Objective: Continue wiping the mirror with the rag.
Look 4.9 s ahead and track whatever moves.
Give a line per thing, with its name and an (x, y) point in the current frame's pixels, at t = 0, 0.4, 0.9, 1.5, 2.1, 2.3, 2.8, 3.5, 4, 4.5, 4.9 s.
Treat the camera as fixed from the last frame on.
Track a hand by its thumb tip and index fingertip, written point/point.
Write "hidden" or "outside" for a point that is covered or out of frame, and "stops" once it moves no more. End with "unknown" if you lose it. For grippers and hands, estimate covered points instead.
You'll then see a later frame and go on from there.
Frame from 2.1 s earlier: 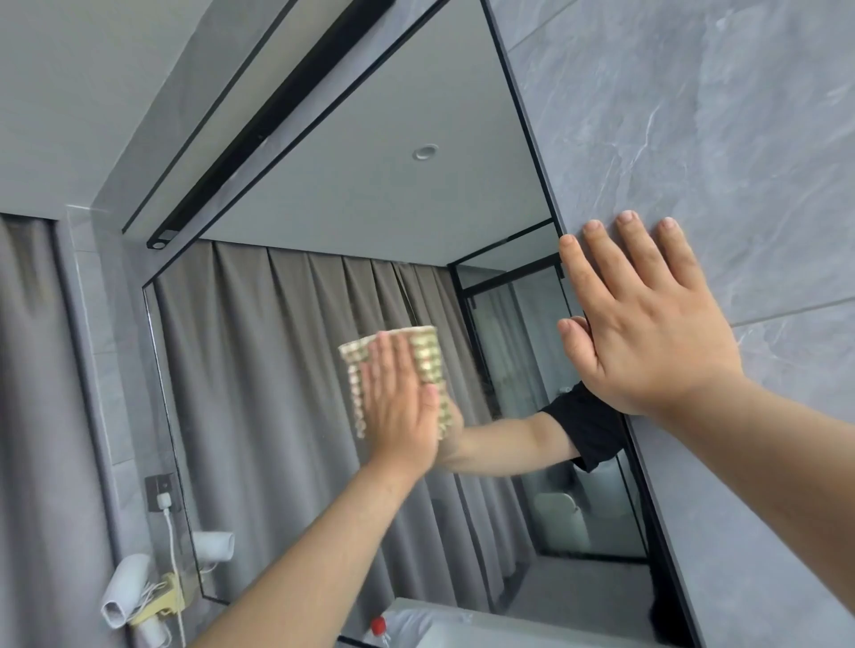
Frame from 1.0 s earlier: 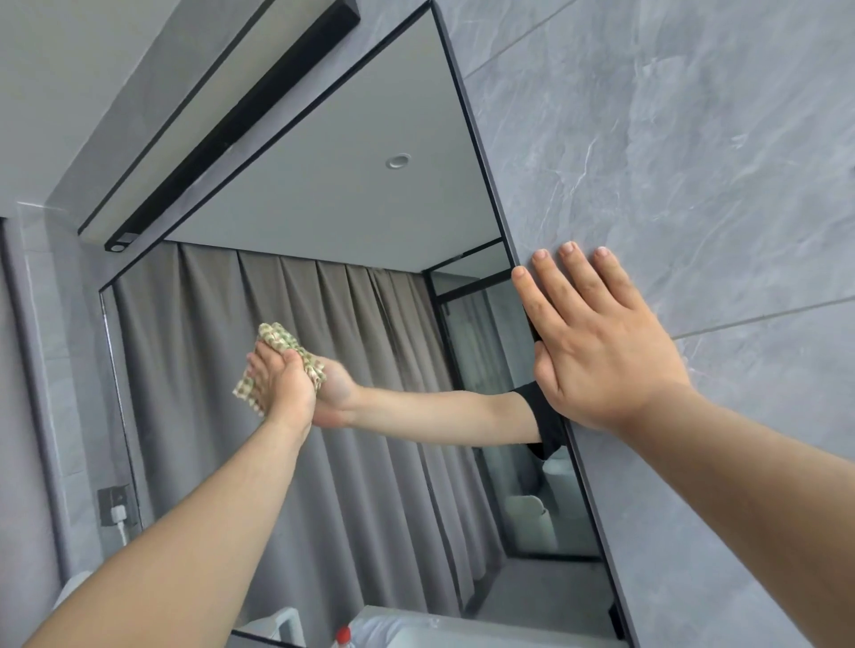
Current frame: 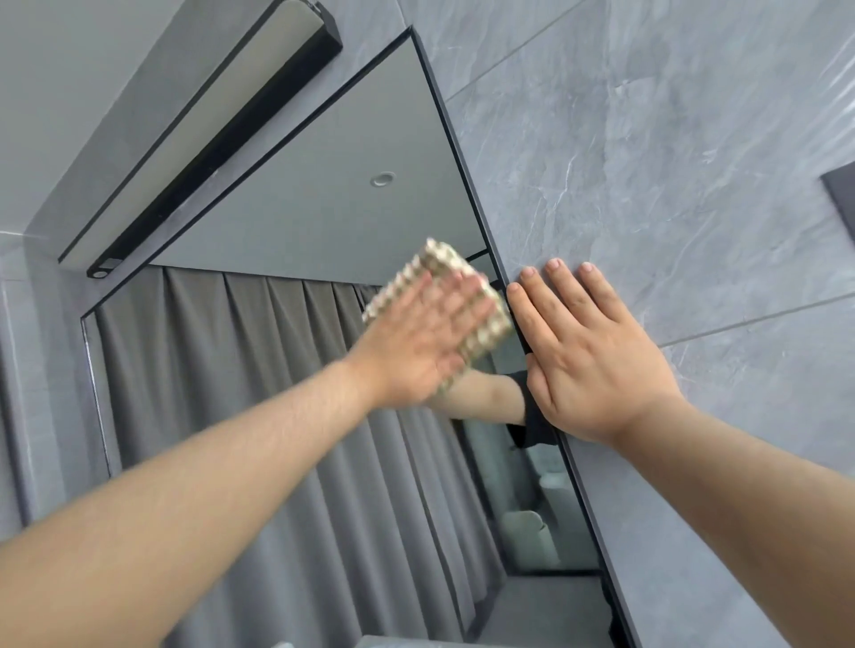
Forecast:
green and white checkered rag: (438, 313) (355, 151) (424, 248) (387, 156) (448, 435) (448, 439) (369, 159) (347, 235) (391, 447) (358, 330) (456, 514)
left hand: (469, 345)/(489, 286) (381, 147)/(357, 105) (460, 271)/(464, 212) (420, 153)/(409, 96) (468, 482)/(501, 435) (451, 477)/(495, 450) (393, 148)/(379, 100) (371, 232)/(347, 187) (419, 447)/(389, 394) (379, 320)/(344, 288) (488, 519)/(459, 457)

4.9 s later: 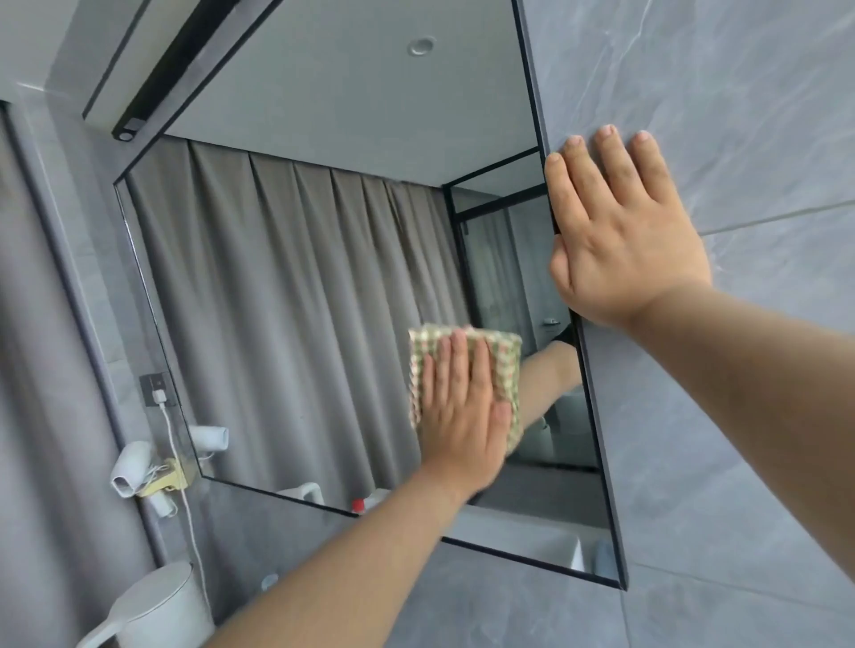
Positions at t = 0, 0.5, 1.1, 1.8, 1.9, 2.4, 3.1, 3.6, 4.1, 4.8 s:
green and white checkered rag: (465, 385) (498, 416) (471, 330) (523, 413) (499, 355) (550, 504) (388, 499) (503, 421) (382, 384) (321, 469)
left hand: (494, 391)/(473, 336) (533, 449)/(529, 386) (502, 337)/(470, 279) (563, 418)/(530, 357) (534, 361)/(498, 302) (595, 513)/(552, 450) (384, 485)/(356, 487) (542, 421)/(501, 367) (393, 382)/(359, 355) (309, 439)/(308, 443)
right hand: (564, 232)/(565, 153) (559, 235)/(564, 152) (572, 280)/(572, 214) (591, 361)/(579, 293) (594, 359)/(580, 293) (590, 367)/(584, 293) (587, 374)/(585, 293) stops

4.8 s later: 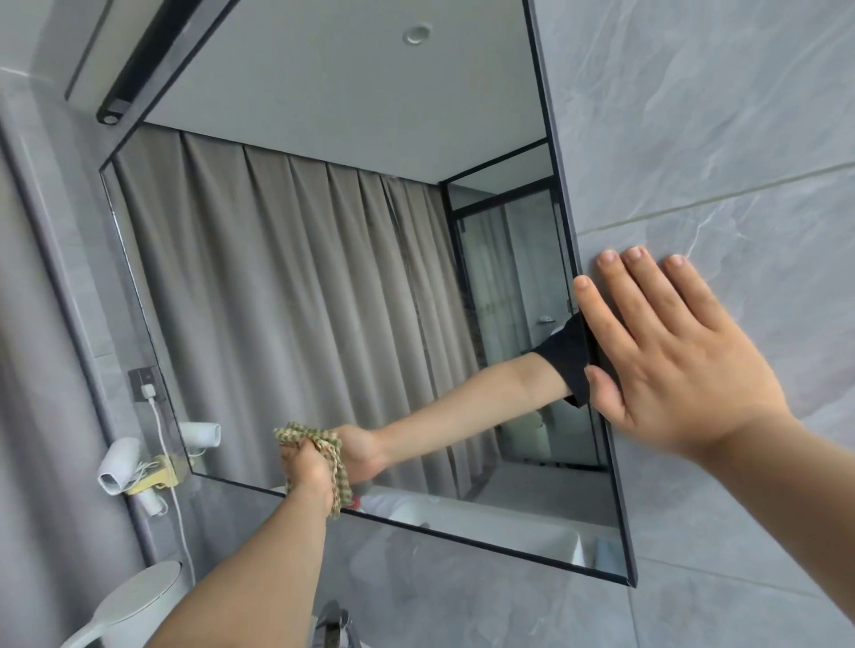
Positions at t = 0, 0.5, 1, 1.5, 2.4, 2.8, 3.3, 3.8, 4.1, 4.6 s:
green and white checkered rag: (314, 464) (296, 317) (502, 240) (297, 251) (301, 255) (438, 168) (452, 146) (500, 447) (500, 428) (469, 12)
left hand: (301, 432)/(301, 437) (295, 302)/(263, 296) (541, 263)/(530, 188) (297, 237)/(269, 221) (305, 234)/(273, 219) (473, 164)/(468, 99) (490, 148)/(441, 99) (510, 484)/(544, 442) (504, 450)/(546, 423) (500, 31)/outside

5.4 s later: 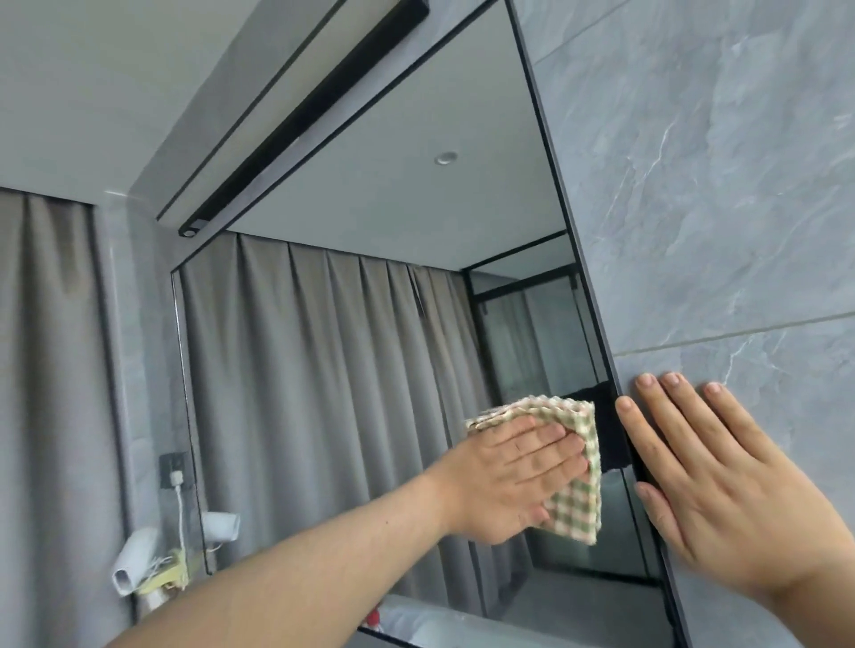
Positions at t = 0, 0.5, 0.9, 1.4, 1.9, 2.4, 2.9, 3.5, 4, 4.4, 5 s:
green and white checkered rag: (540, 464) (420, 244) (325, 211) (286, 211) (402, 112) (497, 49) (328, 181) (279, 327) (414, 161) (488, 124) (511, 339)
left hand: (548, 500)/(575, 445) (438, 240)/(412, 203) (329, 191)/(300, 188) (289, 193)/(272, 197) (419, 89)/(392, 60) (519, 52)/outside (335, 157)/(311, 146) (280, 312)/(261, 307) (431, 155)/(411, 106) (510, 137)/(508, 77) (516, 370)/(545, 318)
right hand: (644, 469)/(639, 392) (627, 389)/(635, 318) (547, 219)/(580, 167) (333, 211)/(319, 212) (556, 211)/(582, 149) (580, 218)/(575, 169) (577, 218)/(572, 169) (575, 218)/(570, 168) (574, 216)/(571, 169) (577, 217)/(573, 171) (585, 257)/(585, 211)

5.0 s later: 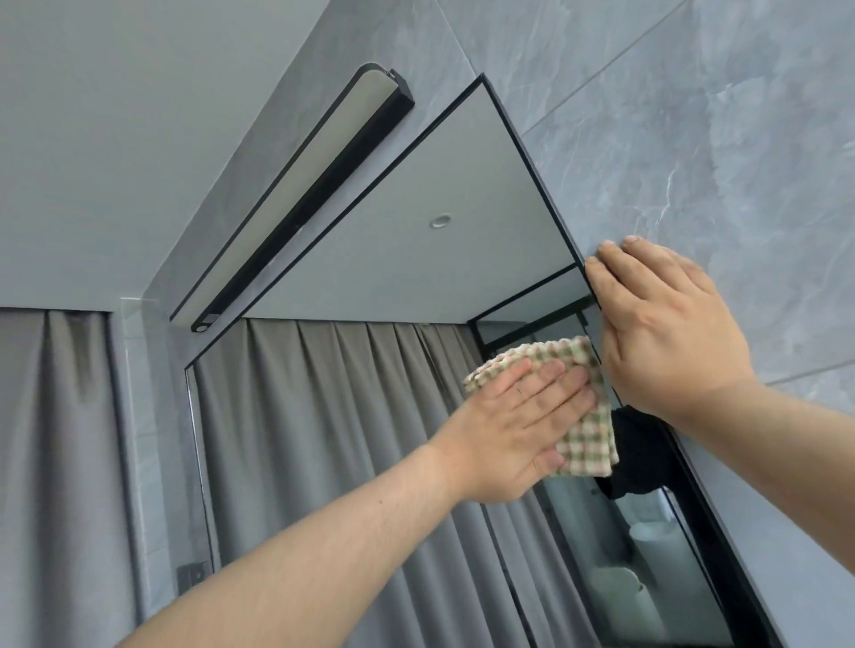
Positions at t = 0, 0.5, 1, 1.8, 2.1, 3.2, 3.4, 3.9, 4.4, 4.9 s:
green and white checkered rag: (548, 405) (333, 344) (309, 416) (618, 578) (546, 358) (550, 357) (599, 479) (482, 236) (472, 265) (611, 618)
left hand: (559, 439)/(581, 378) (343, 326)/(319, 308) (316, 396)/(291, 385) (626, 623)/(666, 564) (571, 395)/(573, 330) (583, 396)/(576, 324) (621, 526)/(639, 449) (506, 240)/(486, 190) (496, 270)/(475, 216) outside/(640, 581)
right hand: (612, 310)/(601, 263) (615, 306)/(601, 260) (614, 305)/(599, 256) (615, 306)/(600, 257) (612, 308)/(595, 260) (623, 335)/(615, 277) stops

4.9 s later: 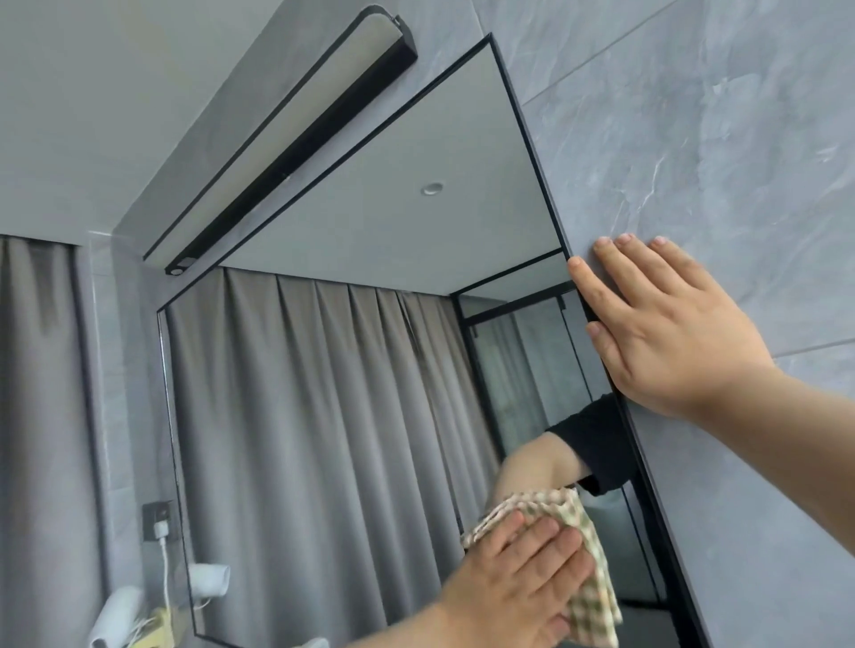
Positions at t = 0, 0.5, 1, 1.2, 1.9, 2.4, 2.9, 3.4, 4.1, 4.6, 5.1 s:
green and white checkered rag: (549, 564) (520, 356) (476, 264) (483, 368) (518, 512) (432, 470) (342, 616) (310, 508) (469, 321) (297, 422) (311, 568)
left hand: (568, 614)/(578, 533) (550, 385)/(541, 319) (502, 272)/(474, 222) (507, 382)/(476, 330) (554, 525)/(493, 466) (449, 462)/(404, 429) (334, 598)/(326, 603) (308, 487)/(291, 494) (497, 344)/(478, 287) (302, 406)/(275, 397) (310, 550)/(283, 550)
right hand: (597, 315)/(590, 255) (601, 316)/(592, 259) (601, 321)/(593, 261) (607, 347)/(600, 287) (607, 362)/(601, 297) stops

